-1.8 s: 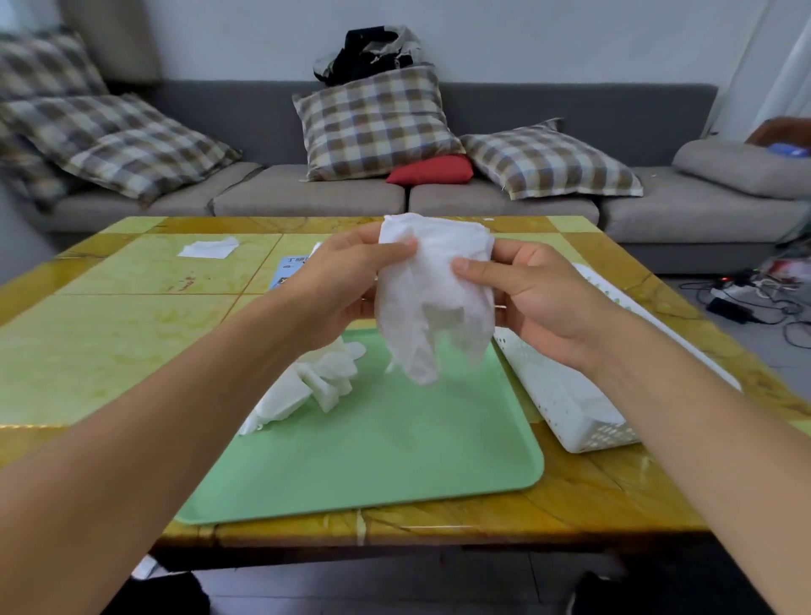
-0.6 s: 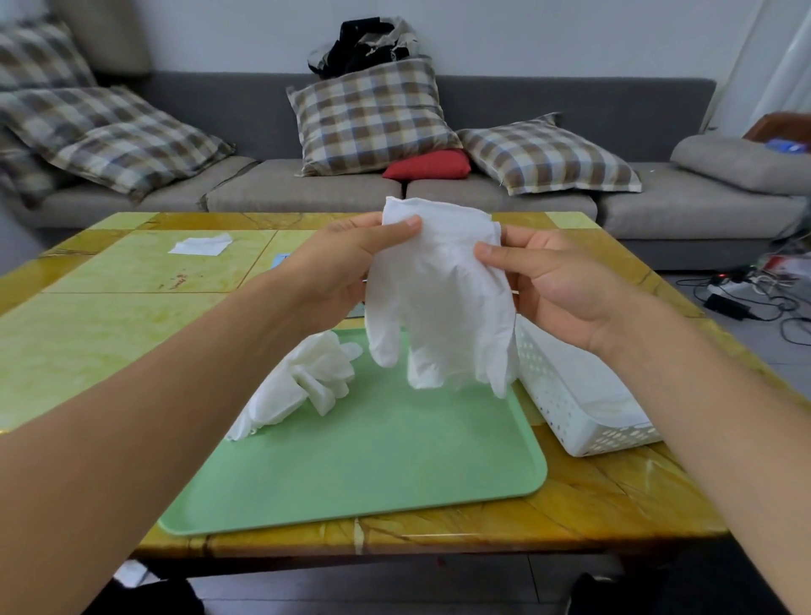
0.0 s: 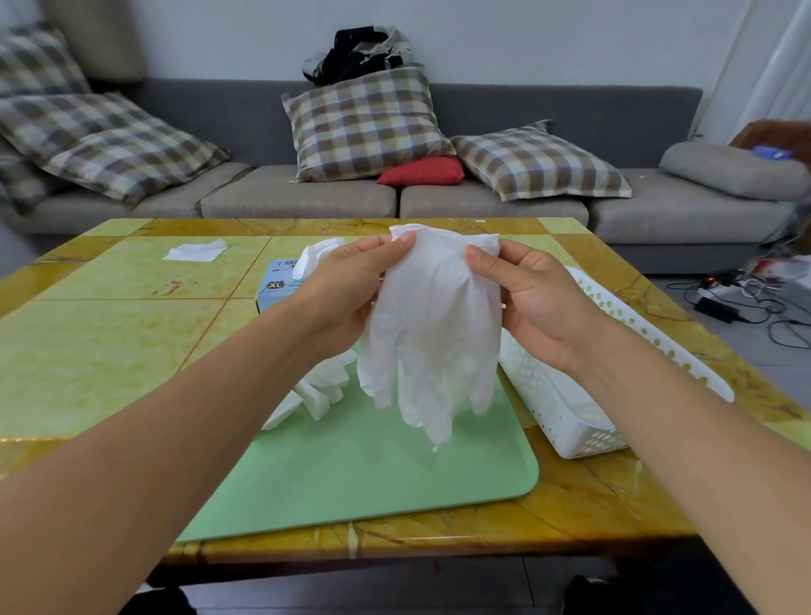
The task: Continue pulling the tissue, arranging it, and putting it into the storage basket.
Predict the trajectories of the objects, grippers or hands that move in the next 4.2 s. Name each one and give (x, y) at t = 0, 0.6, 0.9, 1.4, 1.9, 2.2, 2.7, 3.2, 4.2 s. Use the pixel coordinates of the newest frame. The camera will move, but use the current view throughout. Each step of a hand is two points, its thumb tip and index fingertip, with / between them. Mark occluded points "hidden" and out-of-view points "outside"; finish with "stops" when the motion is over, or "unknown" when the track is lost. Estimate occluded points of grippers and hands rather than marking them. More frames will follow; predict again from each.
white disposable glove: (433, 323) (513, 287) (630, 224) (577, 217) (592, 355) (594, 368) (570, 371) (570, 377) (538, 329)
bunch of crumpled white gloves: (314, 387) (314, 387) (314, 387) (314, 387) (314, 387) (314, 387) (314, 387) (314, 387) (222, 395)
left hand: (415, 236)/(423, 253) (502, 190)/(514, 201) (616, 132)/(609, 144) (576, 192)/(578, 191) (580, 401)/(600, 405) (601, 342)/(566, 347) (542, 365)/(519, 328) (552, 373)/(525, 344) (255, 423)/(273, 334)
right hand: (468, 255)/(455, 254) (543, 187)/(522, 187) (673, 124)/(643, 135) (620, 193)/(599, 186) (635, 396)/(613, 393) (587, 341)/(582, 333) (565, 400)/(530, 294) (585, 417)/(542, 323) (294, 380)/(280, 362)

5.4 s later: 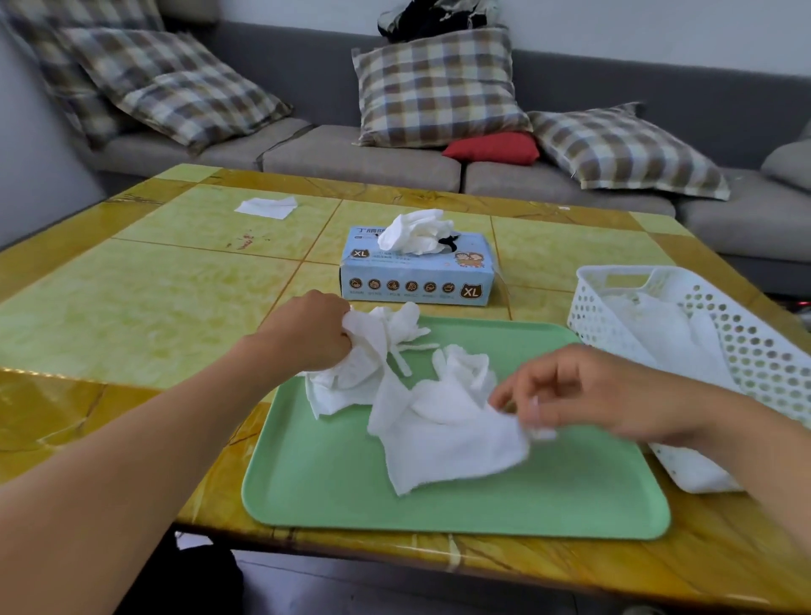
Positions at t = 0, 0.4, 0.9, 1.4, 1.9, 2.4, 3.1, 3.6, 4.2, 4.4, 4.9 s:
white disposable glove: (446, 425) (551, 484) (560, 482) (581, 347) (641, 369) (605, 326) (577, 347) (553, 374) (610, 385) (589, 359) (659, 368)
white disposable glove: hidden (579, 351) (473, 296) (388, 337) (451, 371) (420, 351) (434, 445) stops
bunch of crumpled white gloves: (355, 355) (381, 379) (381, 379) (381, 379) (371, 383) (355, 341) stops
left hand: (338, 332)/(335, 334) (519, 392)/(509, 275) (426, 278)/(439, 274) (390, 319)/(371, 293) (422, 351)/(439, 324) (384, 280)/(416, 269) (536, 327)/(526, 325) (526, 325)/(505, 271) (545, 312)/(556, 326) (497, 292)/(520, 295) (517, 288)/(541, 291)
right hand: (514, 421)/(528, 431) (564, 277)/(510, 294) (498, 447)/(503, 378) (550, 318)/(527, 319) (558, 327)/(531, 335) (609, 294)/(545, 277) (561, 285)/(547, 323) (526, 359)/(510, 274) (550, 334)/(552, 308) (581, 340)/(565, 320) (575, 323)/(534, 323)

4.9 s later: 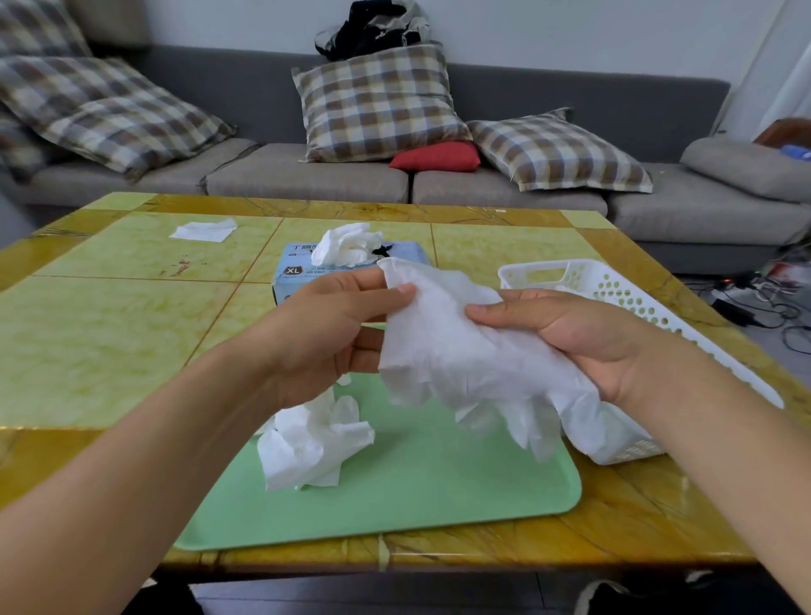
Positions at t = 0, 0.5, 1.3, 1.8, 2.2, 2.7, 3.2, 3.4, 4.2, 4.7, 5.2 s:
white disposable glove: (475, 355) (448, 244) (446, 411) (444, 427) (439, 442) stops
white disposable glove: (310, 444) (310, 444) (310, 444) (310, 444) (310, 444) (299, 511) (410, 331) (414, 327) (413, 331) (438, 351) (464, 324)
bunch of crumpled white gloves: (255, 358) (255, 358) (255, 358) (255, 358) (255, 358) (271, 395) (274, 370) stops
left hand: (414, 293)/(438, 294) (398, 230)/(427, 205) (424, 464)/(428, 460) (430, 448)/(424, 378) (373, 371)/(374, 351) (286, 389)/(333, 380) (404, 310)/(416, 314) (398, 303)/(414, 321) (355, 311)/(368, 293) (424, 284)/(421, 271) (434, 306)/(447, 319)
right hand: (468, 320)/(439, 323) (495, 231)/(494, 210) (482, 434)/(480, 447) (451, 409)/(468, 381) (357, 466)/(346, 428) (366, 480)/(368, 478) (457, 290)/(400, 349) (423, 363)/(413, 341) (455, 310)/(435, 312) (446, 316)/(422, 302) (476, 273)/(445, 275)

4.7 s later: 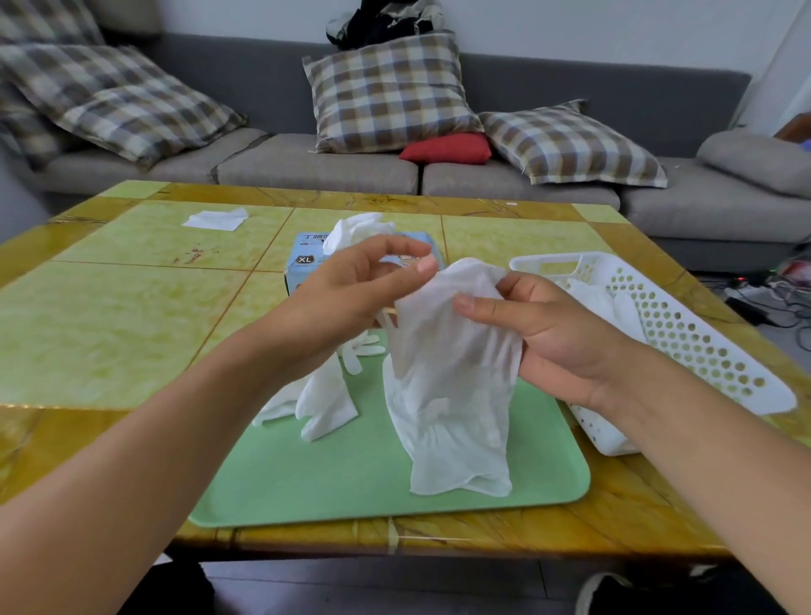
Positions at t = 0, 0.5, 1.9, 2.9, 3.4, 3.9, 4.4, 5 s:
white disposable glove: (454, 437) (454, 437) (454, 437) (465, 386) (452, 352) (485, 330) (730, 275) (632, 298)
white disposable glove: (454, 336) (479, 311) (452, 357) (460, 368) (454, 341) (482, 319) (719, 269) (632, 294)
left hand: (439, 272)/(435, 260) (448, 294)/(460, 308) (424, 383)/(437, 378) (465, 433)/(465, 365) (437, 274)/(450, 278) (472, 282)/(470, 262) (656, 154)/(657, 173) (604, 342)/(605, 336)
right hand: (460, 304)/(435, 290) (490, 262)/(458, 265) (484, 391)/(514, 399) (480, 356)/(469, 365) (510, 257)/(444, 281) (496, 251)/(476, 255) (748, 133)/(696, 141) (667, 339)/(665, 331)

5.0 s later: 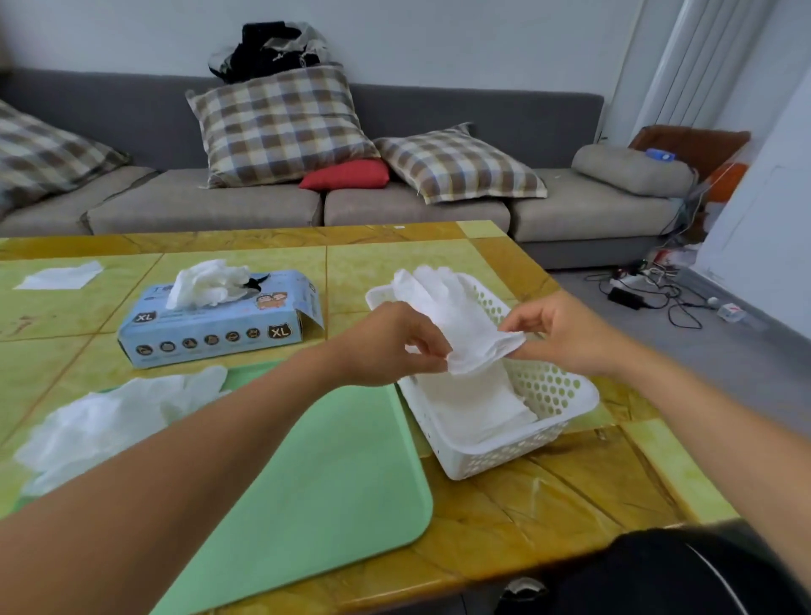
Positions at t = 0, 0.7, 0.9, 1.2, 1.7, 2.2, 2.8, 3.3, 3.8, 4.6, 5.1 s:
white disposable glove: (454, 323) (469, 388) (460, 383) (466, 382) (456, 362) (456, 362) hidden hidden hidden hidden hidden
white disposable glove: (454, 320) (470, 384) (460, 379) (465, 378) (437, 349) stops
white disposable glove: hidden hidden hidden hidden (137, 474) (137, 468) (208, 443) (303, 377) (291, 428) (234, 427) (225, 400)
bunch of crumpled white gloves: (114, 421) (114, 421) (114, 421) (114, 421) (114, 421) (108, 456) (121, 447) (73, 437) stops
left hand: (442, 368)/(445, 361) (443, 360)/(440, 345) (430, 343)/(421, 328) (421, 331)/(421, 318) (84, 432)/(93, 353) (130, 464)/(147, 383) (128, 440)/(151, 395) (280, 427)/(280, 365) (225, 412)/(262, 453) (193, 359)/(241, 359) (206, 349)/(236, 346)
right hand: (499, 355)/(496, 348) (458, 394)/(432, 347) (458, 408)/(416, 309) (458, 413)/(430, 330) (112, 439)/(105, 397) (160, 471)/(149, 459) (223, 378)/(218, 378) (295, 326)/(284, 348) (314, 398)/(329, 339) (248, 341)/(234, 350) (245, 354)/(235, 351)

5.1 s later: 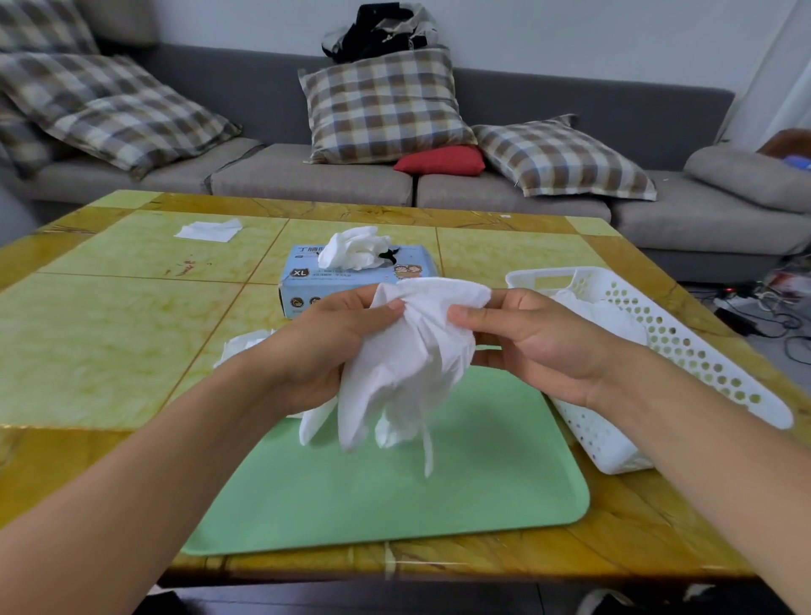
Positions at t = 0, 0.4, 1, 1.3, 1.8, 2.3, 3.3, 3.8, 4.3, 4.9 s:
white disposable glove: (405, 355) (426, 418) (429, 385) (422, 435) stops
white disposable glove: hidden hidden hidden hidden hidden (302, 393) (307, 365) (290, 350) (335, 334) (448, 362)
bunch of crumpled white gloves: (266, 368) (266, 368) (266, 368) (266, 368) (266, 368) (261, 406) (266, 387) (235, 389) (251, 369) (273, 393)
left hand: (402, 305)/(425, 307) (398, 328)/(424, 328) (400, 421)/(424, 425) (420, 469)/(428, 468) (251, 336)/(274, 306) (279, 394)/(300, 353) (261, 367)/(287, 356) (283, 401)/(294, 377) (243, 361)/(279, 347) (316, 368)/(293, 343)
right hand: (453, 314)/(429, 310) (452, 334)/(445, 339) (474, 418)/(467, 423) (438, 447)/(447, 442) (298, 396)/(296, 365) (315, 410)/(323, 391) (293, 434)/(303, 419) (296, 369)/(294, 374) (404, 319)/(382, 305) (486, 296)/(475, 319)

